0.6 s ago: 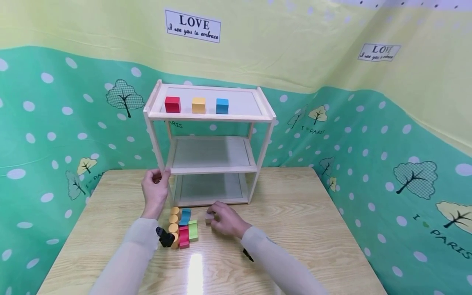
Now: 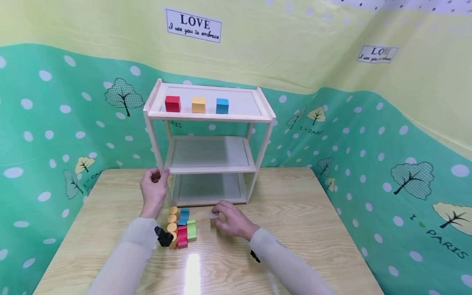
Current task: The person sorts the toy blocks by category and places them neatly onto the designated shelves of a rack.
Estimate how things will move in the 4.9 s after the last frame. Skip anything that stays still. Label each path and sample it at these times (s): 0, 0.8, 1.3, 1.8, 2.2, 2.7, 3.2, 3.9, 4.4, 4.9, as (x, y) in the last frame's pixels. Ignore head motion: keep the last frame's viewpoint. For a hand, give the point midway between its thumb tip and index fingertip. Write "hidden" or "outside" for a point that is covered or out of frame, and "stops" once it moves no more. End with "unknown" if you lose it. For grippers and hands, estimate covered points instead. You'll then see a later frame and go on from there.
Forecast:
plain wooden cube: (214, 218) (222, 203) (228, 192) (229, 181) (230, 172) (235, 161) (239, 147) (248, 124) (252, 112) (251, 109)
right hand: (210, 218) (220, 205) (226, 193) (227, 183) (228, 175) (232, 163) (237, 148) (247, 123) (252, 107) (249, 106)

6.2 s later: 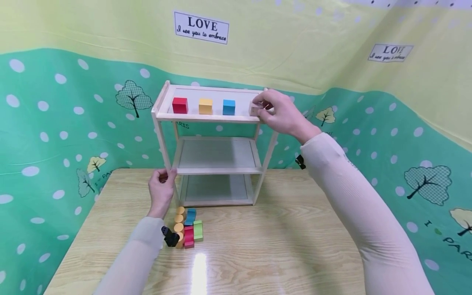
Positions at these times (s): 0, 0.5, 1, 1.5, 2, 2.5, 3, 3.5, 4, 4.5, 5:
right hand: (253, 106) (257, 103) (265, 110) (264, 125) (257, 144) (250, 160) (241, 169) (233, 178) (227, 187) (221, 193) (214, 200)

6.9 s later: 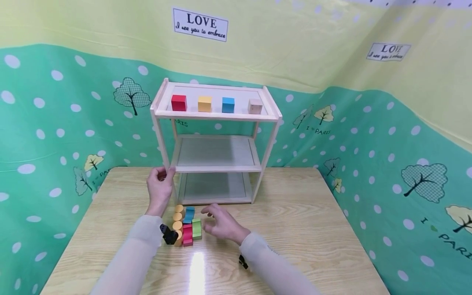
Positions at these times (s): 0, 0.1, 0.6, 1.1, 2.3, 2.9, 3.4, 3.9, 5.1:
right hand: (198, 222) (198, 224) (194, 228) (192, 231) (192, 233) (194, 232) (197, 232) (197, 229) (199, 228)

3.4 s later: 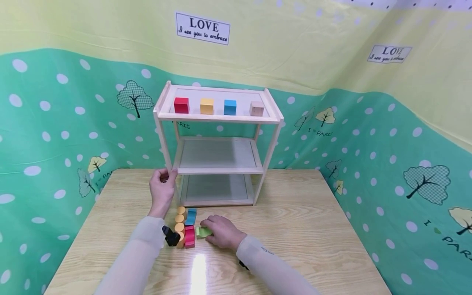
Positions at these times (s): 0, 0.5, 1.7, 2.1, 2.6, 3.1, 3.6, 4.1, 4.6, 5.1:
green arch block: (204, 232) (206, 229) (207, 227) (206, 226) (206, 220) (206, 214) (206, 206) (205, 188) (200, 175) (195, 167)
right hand: (199, 233) (199, 231) (201, 230) (200, 227) (200, 222) (200, 215) (199, 208) (198, 188) (194, 177) (187, 168)

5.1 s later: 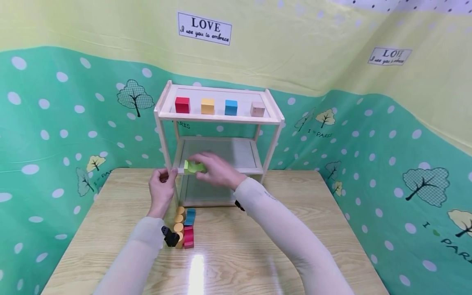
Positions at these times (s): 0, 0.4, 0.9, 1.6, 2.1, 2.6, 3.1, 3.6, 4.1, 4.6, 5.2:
right hand: (187, 168) (185, 164) (183, 161) (183, 162) (183, 161) (184, 161) (184, 160) (187, 160) (195, 159) (202, 166) (206, 180)

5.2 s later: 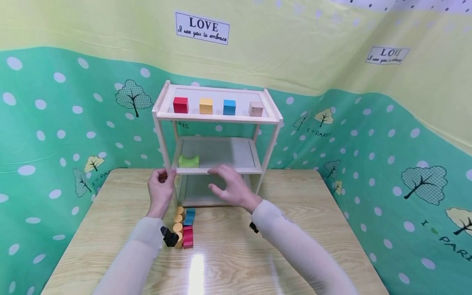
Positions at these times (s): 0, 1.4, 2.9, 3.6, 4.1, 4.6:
right hand: (205, 180) (193, 218) (182, 235) stops

